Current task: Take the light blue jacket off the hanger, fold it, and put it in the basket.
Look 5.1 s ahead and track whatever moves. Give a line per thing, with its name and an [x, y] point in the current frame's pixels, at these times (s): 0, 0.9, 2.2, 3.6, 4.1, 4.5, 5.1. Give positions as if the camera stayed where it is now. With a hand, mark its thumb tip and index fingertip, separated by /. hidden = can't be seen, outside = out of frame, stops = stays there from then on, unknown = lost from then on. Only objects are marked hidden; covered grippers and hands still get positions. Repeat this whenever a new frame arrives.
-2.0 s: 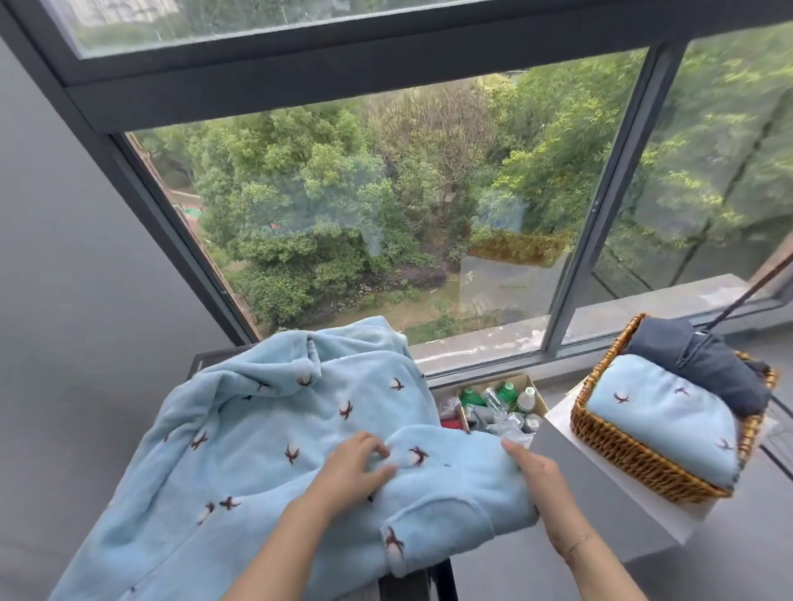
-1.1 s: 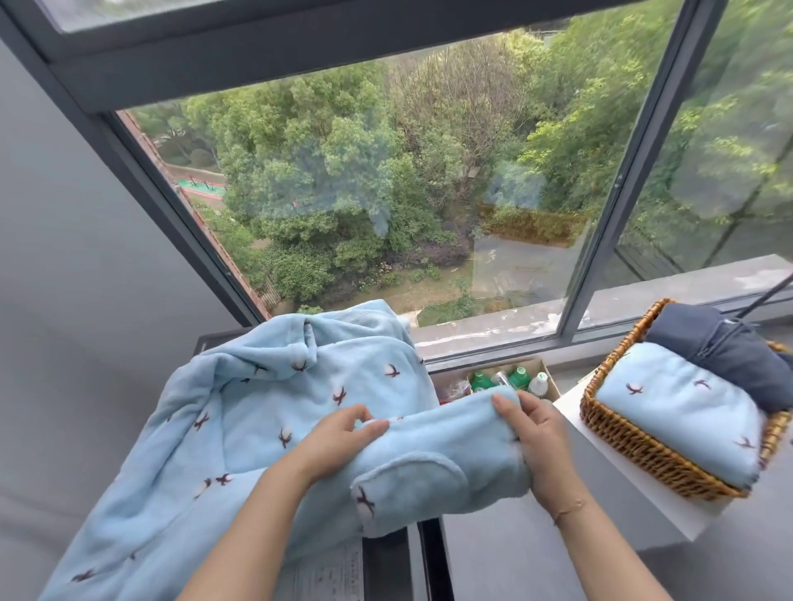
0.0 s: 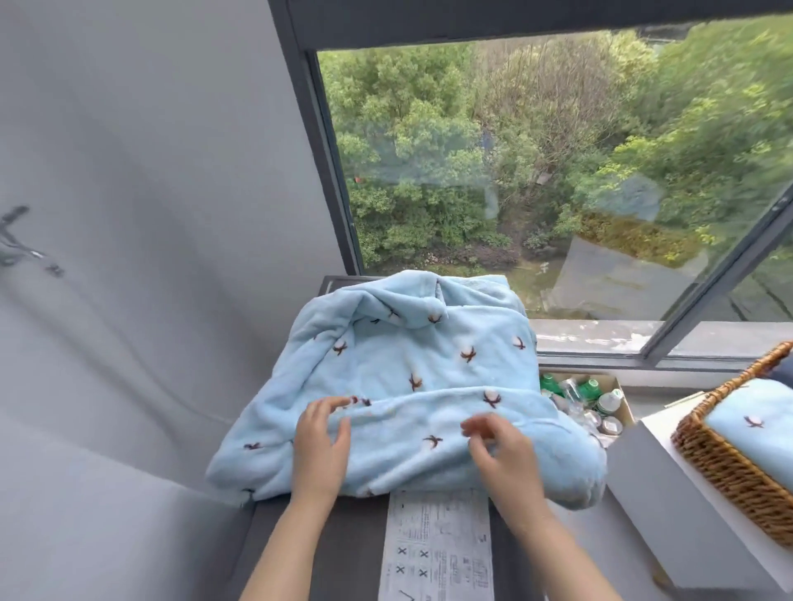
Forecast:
light blue fleece jacket: [409, 390] [375, 396] [371, 384] [386, 403] [397, 397] [395, 396] [392, 404]
left hand: [342, 422]/[350, 403] [210, 416]/[217, 425] [268, 426]/[273, 405] [336, 391]/[350, 383] [368, 362]/[367, 367] [345, 366]/[340, 366] [338, 390]/[328, 390]
right hand: [475, 438]/[463, 428] [482, 515]/[471, 430] [515, 342]/[515, 342] [555, 410]/[558, 409] [579, 358]/[579, 356] [572, 402]/[570, 421] [564, 428]/[579, 464]

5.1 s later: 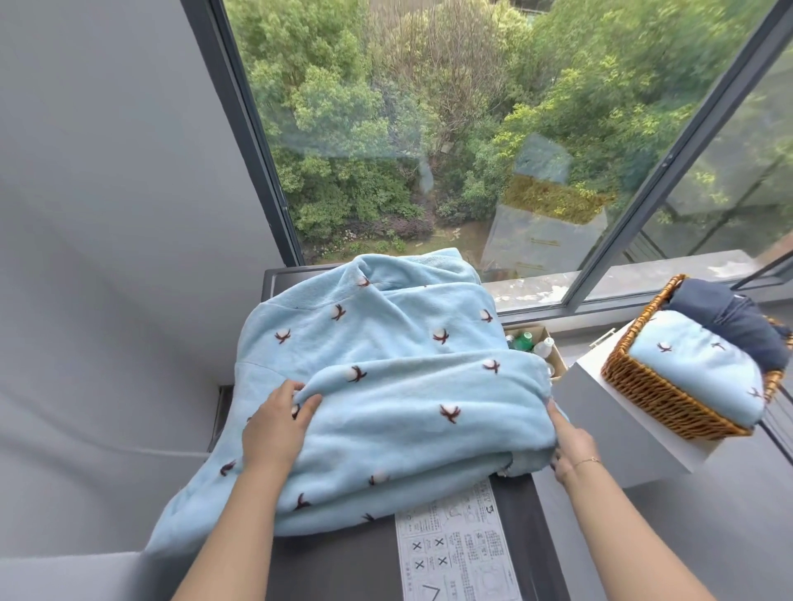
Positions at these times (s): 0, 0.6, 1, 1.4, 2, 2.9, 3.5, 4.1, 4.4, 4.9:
light blue fleece jacket: [378, 397] [376, 389] [371, 387] [364, 364] [372, 414] [398, 379] [413, 372] [391, 447] [374, 457] [348, 452]
left hand: [318, 394]/[306, 397] [308, 493]/[366, 433] [316, 466]/[353, 455] [300, 389]/[315, 410] [367, 459]/[364, 426] [358, 287]/[352, 269] [345, 314]/[338, 296] [328, 483]/[342, 434] [240, 445]/[295, 407] [252, 434]/[219, 451]
right hand: [547, 387]/[556, 415] [552, 415]/[574, 431] [560, 426]/[591, 436] [530, 279]/[566, 277] [568, 453]/[597, 455] [490, 325]/[473, 306] [550, 347]/[542, 337] [560, 430]/[543, 421] [459, 362]/[453, 368] [442, 301]/[427, 303]

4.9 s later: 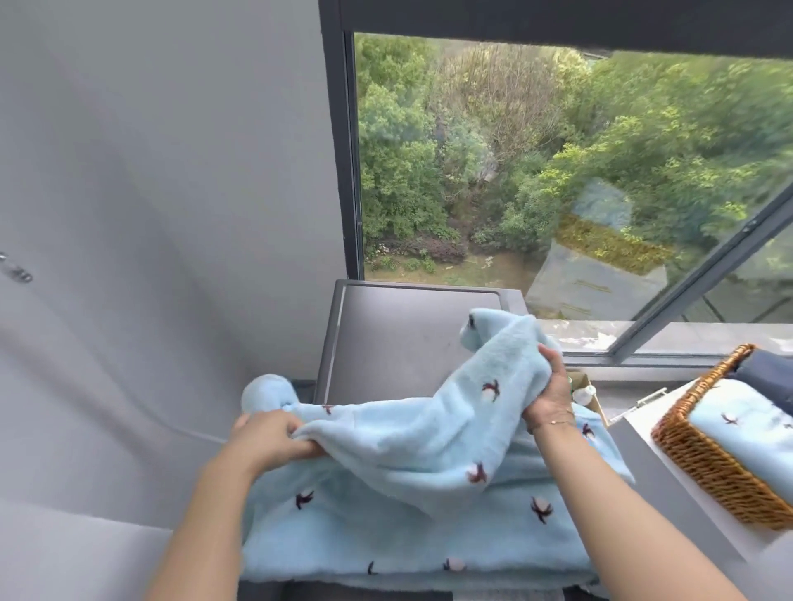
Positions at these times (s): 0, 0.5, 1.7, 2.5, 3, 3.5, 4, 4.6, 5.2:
light blue fleece jacket: [421, 477] [457, 482] [452, 487] [456, 483] [451, 497] [442, 494] [466, 505] [530, 513] [473, 481]
left hand: [329, 442]/[293, 452] [402, 453]/[365, 458] [414, 456]/[391, 440] [290, 509]/[277, 517] [284, 521]/[295, 518] [280, 461]/[293, 436] [428, 418]/[432, 416] [505, 440]/[468, 443] [403, 416]/[417, 426]
right hand: [534, 343]/[509, 341] [673, 372]/[627, 348] [567, 452]/[571, 416] [406, 584]/[384, 495] [358, 533]/[362, 506] [329, 512]/[342, 526] [409, 505]/[390, 498] [568, 550]/[567, 550] [544, 437]/[532, 450]

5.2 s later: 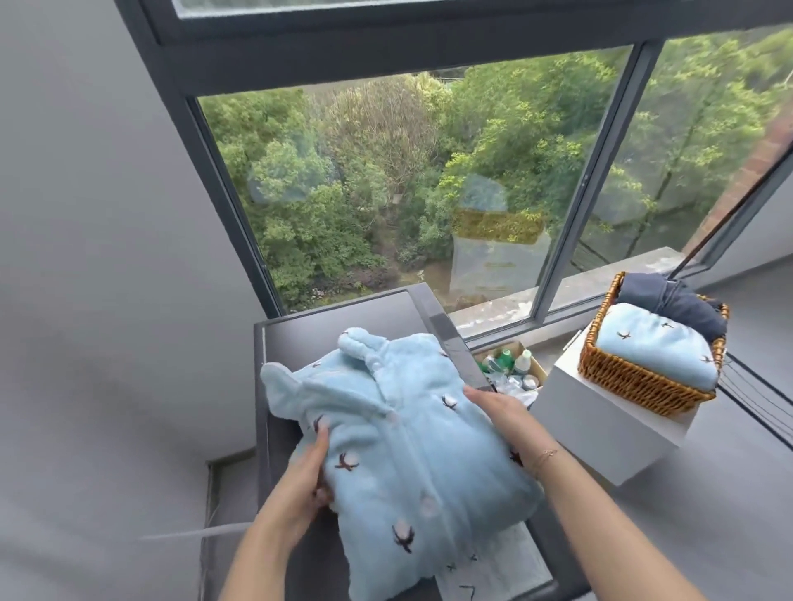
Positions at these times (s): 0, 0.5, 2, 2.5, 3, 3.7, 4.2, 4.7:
light blue fleece jacket: [415, 452] [404, 448] [408, 433] [397, 413] [391, 404] [403, 428] [401, 420] [407, 426]
left hand: [329, 415]/[351, 423] [318, 431]/[313, 424] [328, 347]/[310, 370] [313, 349]/[318, 366] unknown
right hand: [459, 390]/[457, 406] [434, 384]/[434, 383] [394, 332]/[422, 349] [403, 324]/[402, 326] [449, 309]/[423, 315] [466, 323]/[442, 306] [430, 353]/[405, 342] [408, 336]/[410, 333]

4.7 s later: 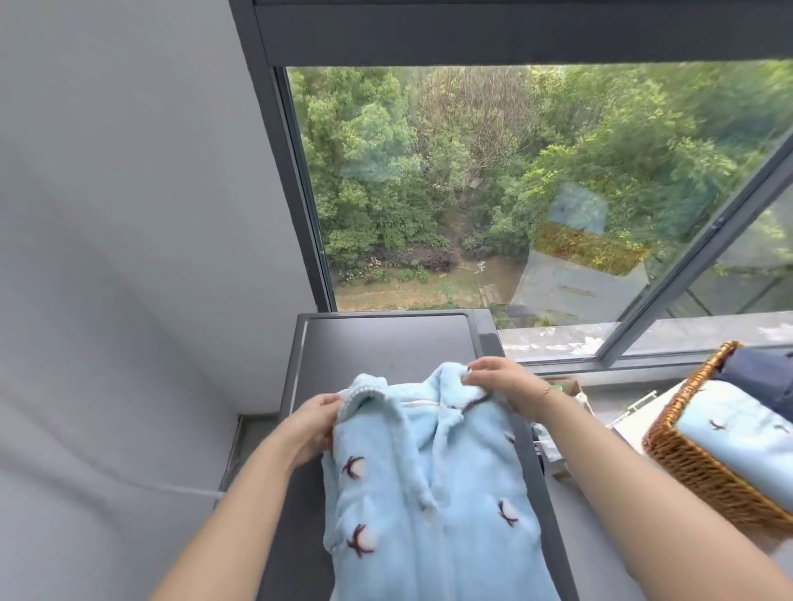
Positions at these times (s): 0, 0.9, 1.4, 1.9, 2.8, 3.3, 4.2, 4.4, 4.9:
light blue fleece jacket: [434, 489] [429, 509] [430, 514] [459, 508] outside outside outside [783, 424] [782, 431]
left hand: [367, 390]/[368, 410] [306, 415]/[309, 437] [370, 460]/[377, 468] [407, 419]/[407, 453] outside/[733, 462] outside outside/[784, 373] [785, 394]/[775, 378] [788, 399]/[781, 382]
right hand: [458, 384]/[461, 381] [491, 418]/[491, 448] [481, 452]/[483, 473] [513, 437]/[504, 431] outside outside outside outside outside

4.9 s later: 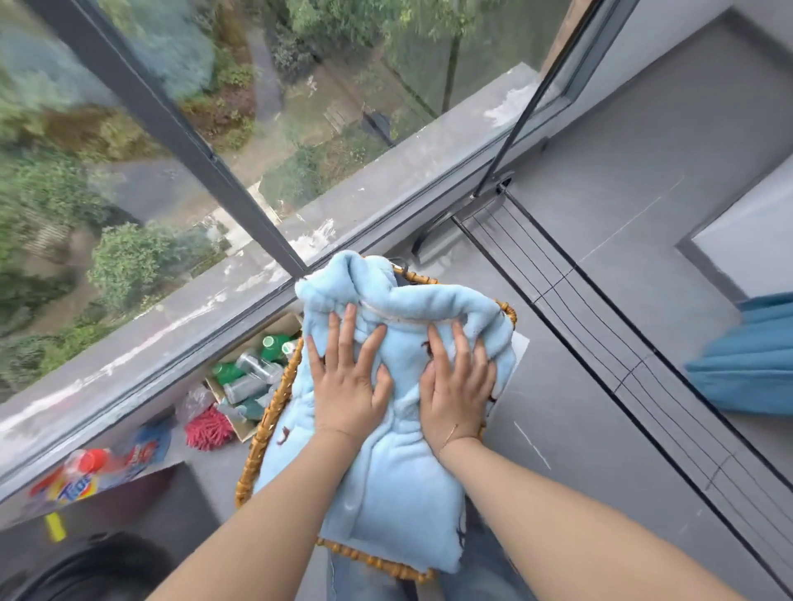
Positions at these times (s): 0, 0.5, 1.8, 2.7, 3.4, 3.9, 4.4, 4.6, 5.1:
light blue fleece jacket: [390, 415] [378, 431] [401, 400] [293, 545] hidden hidden hidden hidden hidden
wicker basket with folded clothes: [375, 427] [375, 427] [392, 423] [300, 570] hidden hidden hidden hidden hidden
left hand: [384, 367]/[382, 328] [268, 510]/[264, 491] [294, 508]/[304, 506] outside unknown
right hand: [432, 363]/[432, 329] [476, 338]/[465, 310] [443, 280]/[445, 289] [369, 350]/[373, 351] outside unknown

